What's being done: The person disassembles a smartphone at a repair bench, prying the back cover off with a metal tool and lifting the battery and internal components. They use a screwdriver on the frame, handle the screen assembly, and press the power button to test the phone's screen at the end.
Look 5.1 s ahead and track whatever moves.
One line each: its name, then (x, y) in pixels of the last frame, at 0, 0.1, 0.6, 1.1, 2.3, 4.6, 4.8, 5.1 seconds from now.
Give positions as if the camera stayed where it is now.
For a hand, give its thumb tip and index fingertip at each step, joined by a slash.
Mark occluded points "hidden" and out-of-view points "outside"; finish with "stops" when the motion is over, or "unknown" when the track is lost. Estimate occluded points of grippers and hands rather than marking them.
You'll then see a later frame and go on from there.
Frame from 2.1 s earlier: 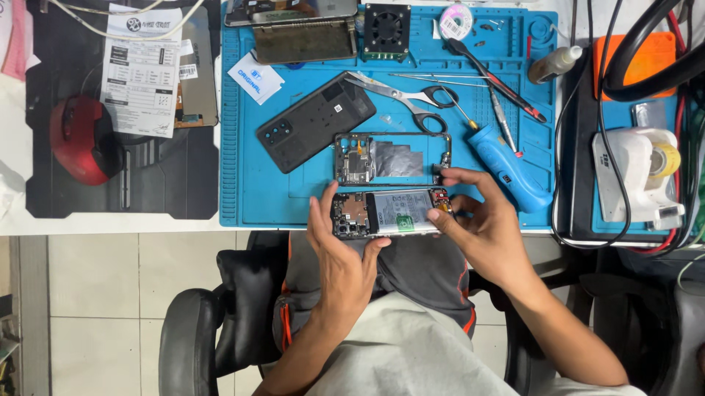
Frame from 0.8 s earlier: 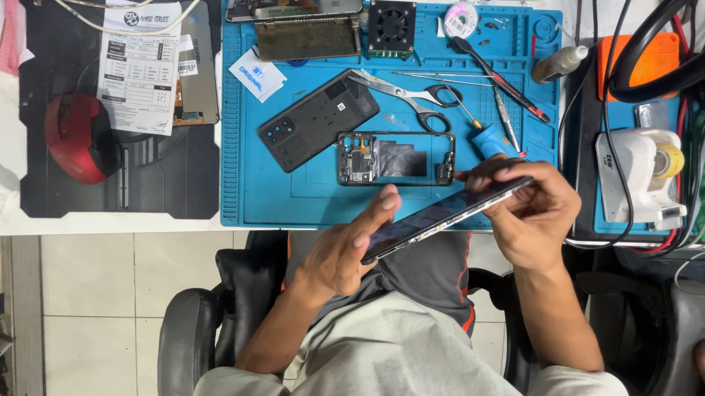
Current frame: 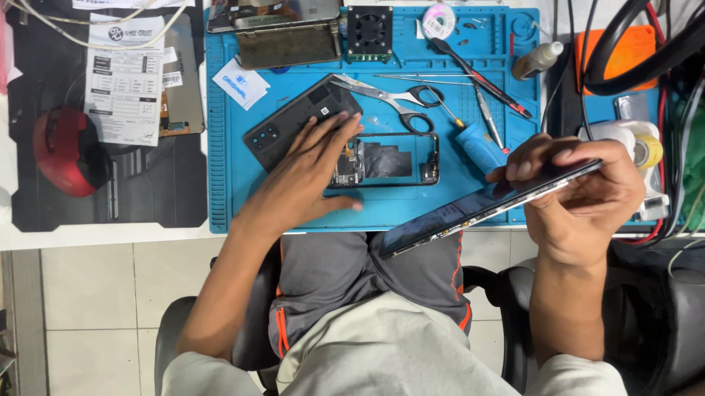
opened smartphone body with screen and battery: (485, 209) (487, 210) (480, 213) (468, 217) (453, 219) (392, 184) (392, 187) (398, 188)
black phone midframe: (381, 160) (381, 160) (381, 135) (380, 123) stops
left hand: (358, 210)/(355, 115) (360, 200)/(357, 111) (364, 175)/(351, 104) (361, 163)/(346, 98) (380, 288)/(382, 244) (337, 200)/(357, 178) (332, 206)/(359, 184) (346, 203)/(371, 194)
right hand: (534, 194)/(559, 164) (538, 197)/(560, 166) (533, 189)/(542, 156) (519, 181)/(519, 144) (508, 185)/(509, 145) unknown

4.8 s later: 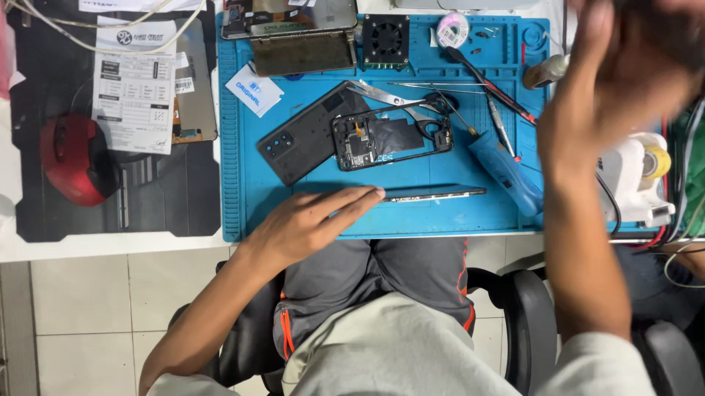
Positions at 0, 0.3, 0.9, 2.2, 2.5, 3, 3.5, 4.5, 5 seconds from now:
green-handled soldering iron: hidden (567, 225) (463, 248) (449, 258) (449, 259) (449, 258) (450, 259) (451, 260) (459, 257)
left hand: (346, 213)/(375, 192) (361, 210)/(387, 202) (370, 213)/(387, 200) (363, 221)/(388, 203) (363, 221)/(388, 205) (364, 222)/(388, 204) (363, 221)/(386, 206) (366, 224)/(387, 212) (368, 228)/(387, 216)
right hand: outside (583, 235)/(596, 212) (444, 244)/(475, 238) (427, 245)/(441, 239) (427, 245)/(440, 240) (428, 245)/(441, 240) (427, 246)/(439, 239) (429, 246)/(441, 239) (439, 244)/(449, 238)

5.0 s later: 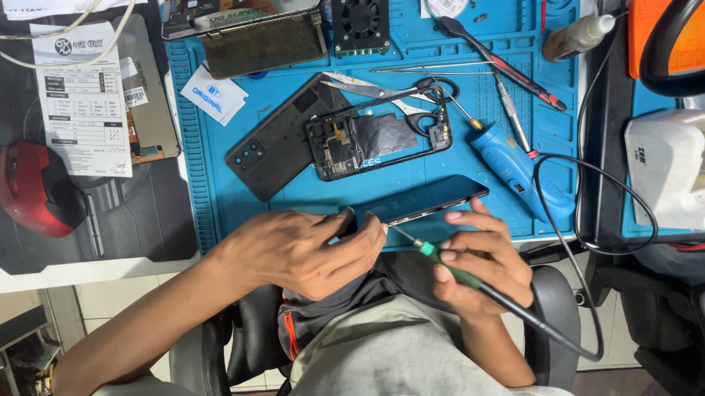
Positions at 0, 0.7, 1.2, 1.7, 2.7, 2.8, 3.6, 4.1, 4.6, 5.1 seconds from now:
opened smartphone body with screen and battery: (412, 204) (412, 203) (412, 204) (413, 203) (413, 203) (413, 203) (406, 205) (371, 197) (401, 165) (399, 180)
green-handled soldering iron: (460, 273) (462, 267) (460, 270) (461, 271) (461, 271) (465, 266) (501, 232) (457, 228) (442, 220) (461, 221)
left hand: (354, 243)/(374, 229) (356, 244)/(374, 229) (358, 241)/(374, 230) (358, 243)/(374, 230) (356, 243)/(374, 231) (354, 241)/(372, 229) (375, 231)/(366, 221) (369, 232)/(340, 237) (407, 202)/(388, 201) (398, 183)/(401, 168)
right hand: (436, 259)/(449, 249) (434, 256)/(449, 245) (431, 257)/(445, 248) (432, 258)/(444, 248) (431, 258)/(446, 249) (442, 257)/(454, 246) (481, 224)/(501, 204) (439, 232)/(451, 203) (402, 242)/(437, 208) (414, 228)/(456, 207)

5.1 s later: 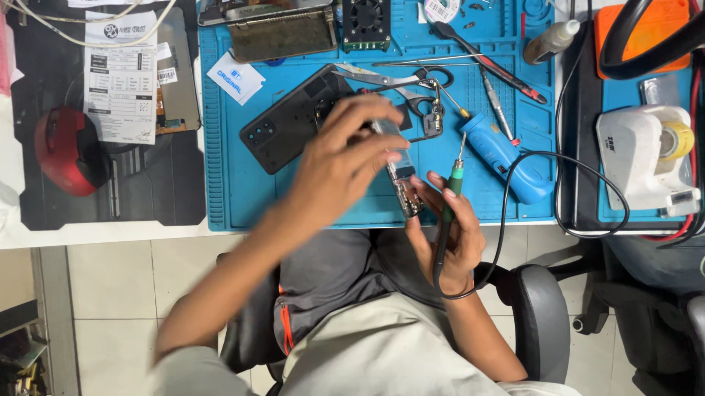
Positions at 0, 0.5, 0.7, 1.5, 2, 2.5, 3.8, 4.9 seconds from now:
opened smartphone body with screen and battery: (395, 160) (415, 169) (423, 168) (436, 159) (434, 160) (436, 164) (441, 179) (443, 189)
green-handled soldering iron: (451, 200) (475, 205) (479, 208) (549, 219) (515, 216) (514, 218) (521, 209) (520, 209)
left hand: (394, 161)/(397, 146) (408, 174)/(415, 169) (421, 174)/(425, 170) (432, 176)/(434, 167) (431, 175)/(435, 168) (432, 179)/(434, 165) (435, 182)/(434, 164) (435, 186)/(431, 165)
right hand: (408, 210)/(446, 183) (423, 213)/(474, 187) (434, 211)/(484, 187) (544, 228)/(551, 206) (509, 221)/(520, 205) (503, 222)/(517, 206) (520, 201)/(523, 201) (521, 202)/(523, 201)

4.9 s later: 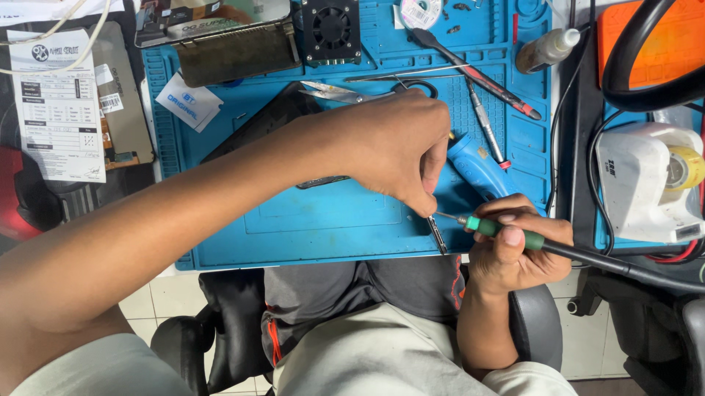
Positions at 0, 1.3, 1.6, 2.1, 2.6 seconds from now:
opened smartphone body with screen and battery: (428, 215) (429, 216) (429, 216) (422, 185) (425, 192)
green-handled soldering iron: (512, 234) (521, 239) (516, 238) (529, 237) (520, 237)
right hand: (513, 229)/(515, 223) (519, 233)/(520, 228) (516, 234)/(519, 227) (539, 232)/(536, 229) (523, 236)/(524, 227)

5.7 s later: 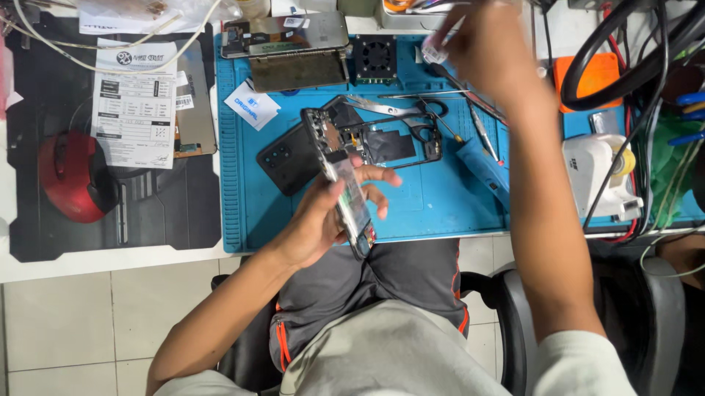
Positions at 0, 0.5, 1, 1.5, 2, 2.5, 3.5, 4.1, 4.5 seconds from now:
opened smartphone body with screen and battery: (342, 183) (339, 182) (331, 164) (373, 163) (384, 168) (399, 182) (419, 214) (404, 235) (370, 256)
black phone midframe: (386, 144) (391, 148) (418, 133) (385, 148) (395, 150) (408, 173) (427, 212) (410, 234) (372, 253)
left hand: (336, 181)/(366, 159) (282, 180)/(379, 162) (305, 179)/(344, 136) (374, 192)/(384, 145) (379, 190)/(407, 142) (389, 206)/(415, 157) (410, 235)/(439, 200) (392, 243)/(422, 231) (348, 254)/(390, 248)
right hand: (415, 68)/(411, 61) (404, 125)/(403, 118) (444, 145)/(449, 139) (390, 199)/(407, 200) (389, 209)/(400, 204) (411, 206)/(437, 145) (468, 183)/(467, 161) (435, 193)/(432, 180) (353, 135)/(340, 130)

